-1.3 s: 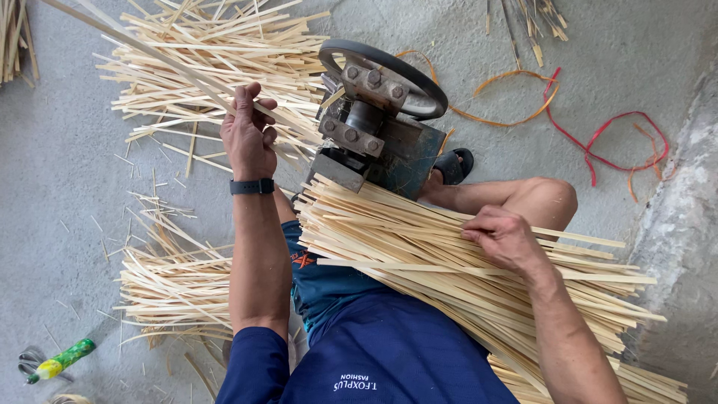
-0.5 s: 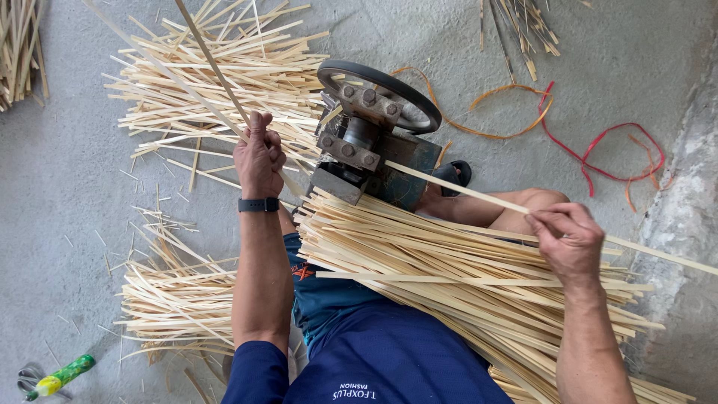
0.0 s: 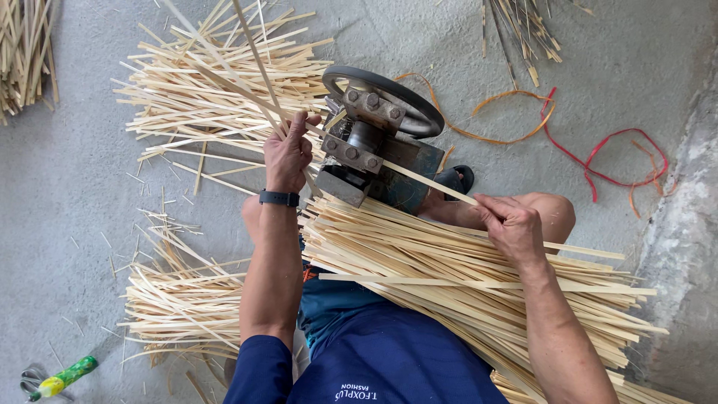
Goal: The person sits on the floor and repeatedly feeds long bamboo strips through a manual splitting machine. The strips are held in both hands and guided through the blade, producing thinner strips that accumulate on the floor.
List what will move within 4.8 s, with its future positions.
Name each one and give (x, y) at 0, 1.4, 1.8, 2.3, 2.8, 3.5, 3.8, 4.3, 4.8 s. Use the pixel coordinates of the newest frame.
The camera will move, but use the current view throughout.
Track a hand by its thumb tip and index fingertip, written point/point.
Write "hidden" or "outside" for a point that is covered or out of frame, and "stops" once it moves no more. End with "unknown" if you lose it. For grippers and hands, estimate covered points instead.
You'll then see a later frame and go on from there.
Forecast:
bunch of thin bamboo strips: (247, 84) (262, 85) (218, 97) (199, 109) (232, 105) (237, 85) (186, 82) (223, 96) (239, 90)
long bamboo strip: hidden hidden hidden (481, 231) (538, 230) (241, 90) hidden hidden hidden
long bamboo strip: hidden hidden hidden hidden hidden hidden hidden (514, 231) (495, 204)
left hand: (297, 114)/(306, 119) (294, 112)/(303, 114) (270, 121)/(278, 127) (246, 126)/(254, 132) (270, 122)/(276, 125) (284, 107)/(289, 102) (231, 95)/(239, 93) (248, 108)/(267, 111) (268, 111)/(280, 115)
right hand: (477, 206)/(477, 194) (454, 214)/(457, 199) (450, 244)/(453, 234) (475, 236)/(472, 227) (479, 199)/(480, 202) (452, 233)/(456, 222) (474, 232)/(475, 226) (483, 240)/(486, 229) (457, 195)/(460, 182)

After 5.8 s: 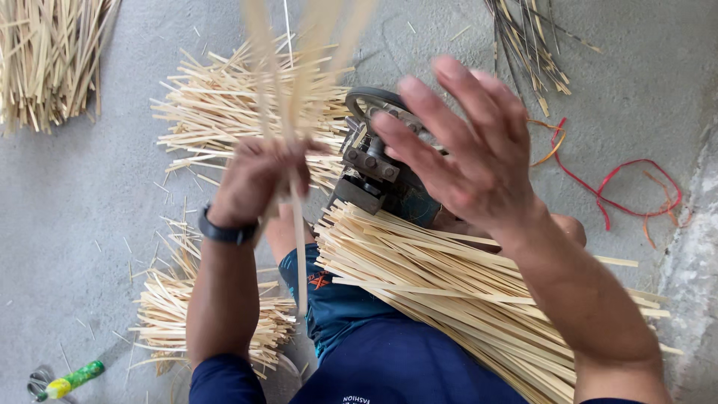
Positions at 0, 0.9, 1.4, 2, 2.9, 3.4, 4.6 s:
bunch of thin bamboo strips: (289, 107) (257, 161) (203, 180) (253, 222) (272, 109) (224, 117) (245, 122)
long bamboo strip: hidden hidden hidden (499, 250) (325, 139) hidden hidden
left hand: (296, 142)/(310, 159) (278, 217)/(309, 213) (234, 220)/(260, 215) (276, 268)/(300, 267) (317, 129)/(321, 134) (253, 120)/(266, 120) (276, 137)/(288, 156)
right hand: (392, 145)/(384, 118) (538, 112)/(539, 111) (491, 195)/(496, 172) (484, 244)/(481, 241) (471, 228)/(472, 218) (474, 248)/(475, 244) (522, 237)/(520, 227)

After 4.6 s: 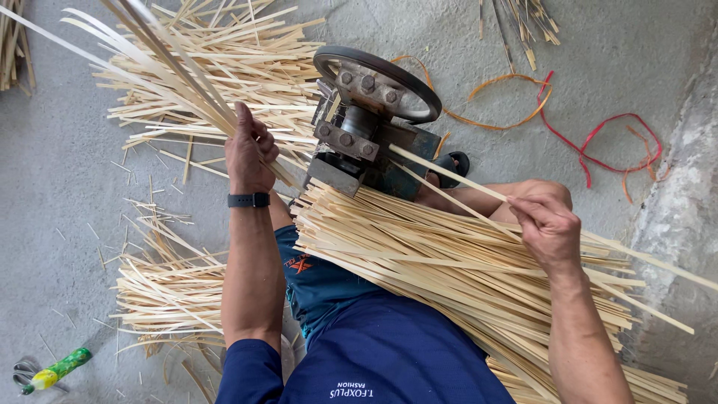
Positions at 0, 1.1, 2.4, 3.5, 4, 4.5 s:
bunch of thin bamboo strips: (196, 90) (169, 97) (174, 96) (182, 75) (132, 119) (201, 94)
long bamboo strip: hidden hidden hidden hidden (543, 214) (477, 195)
left hand: (237, 106)/(254, 127) (198, 94)/(221, 89) (227, 102)/(237, 120) (212, 95)/(252, 114) (137, 127)/(174, 114) (240, 107)/(263, 127)
right hand: (514, 208)/(513, 198) (475, 193)/(478, 183) (514, 201)/(517, 194) (476, 230)/(476, 225) (545, 217)/(549, 207) (475, 197)/(477, 189)

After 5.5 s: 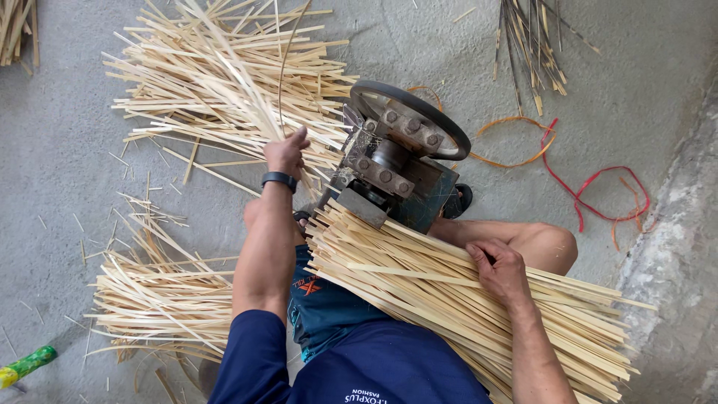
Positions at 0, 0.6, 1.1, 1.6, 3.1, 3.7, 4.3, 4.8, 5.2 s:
bunch of thin bamboo strips: (256, 99) (195, 102) (307, 122) (223, 108) (235, 98) (240, 98) (248, 90) (254, 91) (174, 103)
long bamboo strip: hidden hidden hidden hidden hidden hidden (476, 230) (281, 117) hidden
left hand: (306, 125)/(301, 132) (239, 127)/(243, 120) (311, 191)/(317, 184) (283, 136)/(285, 139) (295, 126)/(292, 123) (287, 117)/(290, 121) (307, 125)/(305, 121) (306, 119)/(314, 125) (223, 107)/(243, 112)
right hand: (469, 247)/(471, 243) (475, 229)/(480, 221) (470, 227)/(469, 214) (474, 229)/(474, 221) (464, 223)/(464, 215) (483, 263)/(485, 258) (476, 230)/(478, 226) (458, 270)/(464, 263) (505, 257)/(507, 249)

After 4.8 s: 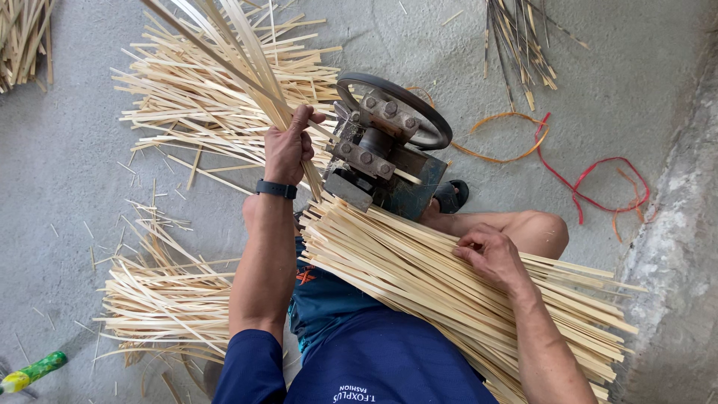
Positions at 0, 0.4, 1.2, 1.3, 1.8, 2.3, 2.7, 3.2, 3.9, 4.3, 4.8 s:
bunch of thin bamboo strips: (256, 81) (185, 92) (255, 74) (254, 72) (203, 80) (255, 75) (204, 76) (235, 80) (246, 69) (193, 83) (245, 82)
long bamboo strip: hidden (550, 248) (261, 84) hidden hidden hidden hidden hidden hidden hidden hidden
long bamboo strip: hidden hidden hidden hidden (542, 241) (305, 119) hidden hidden hidden hidden hidden
long bamboo strip: hidden hidden hidden hidden hidden hidden (493, 243) (472, 208) (251, 81) hidden hidden
long bamboo strip: hidden hidden hidden hidden hidden hidden hidden hidden hidden (525, 235) (444, 197)
left hand: (303, 106)/(311, 113) (228, 95)/(247, 102) (296, 100)/(314, 108) (293, 98)/(307, 105) (240, 94)/(254, 104) (299, 104)/(309, 112) (249, 89)/(265, 96) (294, 113)/(294, 113) (282, 94)/(299, 102) (242, 101)/(259, 111) (302, 116)/(303, 115)
right hand: (455, 250)/(460, 244) (498, 232)/(499, 224) (457, 241)/(460, 236) (462, 240)/(464, 234) (486, 215)/(486, 211) (458, 243)/(462, 226) (486, 240)/(482, 237) (467, 206)/(467, 204) (458, 242)/(459, 240) (498, 218)/(503, 217) (457, 206)/(458, 203)

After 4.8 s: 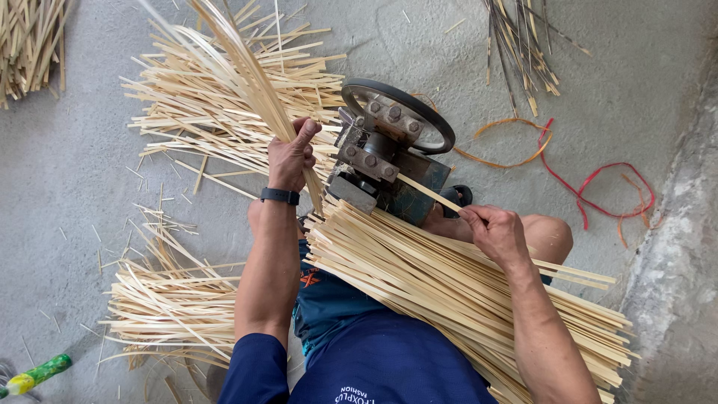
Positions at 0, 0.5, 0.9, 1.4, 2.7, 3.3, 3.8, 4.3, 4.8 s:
bunch of thin bamboo strips: (256, 88) (260, 85) (251, 96) (265, 90) (197, 73) (210, 99) (216, 105) (228, 110) (249, 88)
long bamboo strip: hidden (476, 247) (553, 259) (433, 194) hidden hidden hidden hidden hidden
long bamboo strip: hidden hidden hidden hidden (590, 72) (477, 210) hidden hidden hidden
long bamboo strip: hidden hidden hidden hidden hidden hidden hidden (484, 253) (505, 230)
left hand: (310, 121)/(311, 120) (306, 109)/(309, 112) (294, 114)/(295, 117) (312, 115)/(316, 121) (275, 132)/(292, 135) (268, 135)/(282, 139) (269, 132)/(283, 137) (274, 132)/(286, 136) (305, 122)/(306, 121)
right hand: (462, 213)/(463, 210) (455, 249)/(455, 242) (523, 247)/(528, 237) (462, 214)/(462, 204) (590, 124)/(561, 143) (440, 196)/(440, 194) (449, 248)/(450, 240) (472, 251)/(471, 248) (457, 206)/(458, 196)

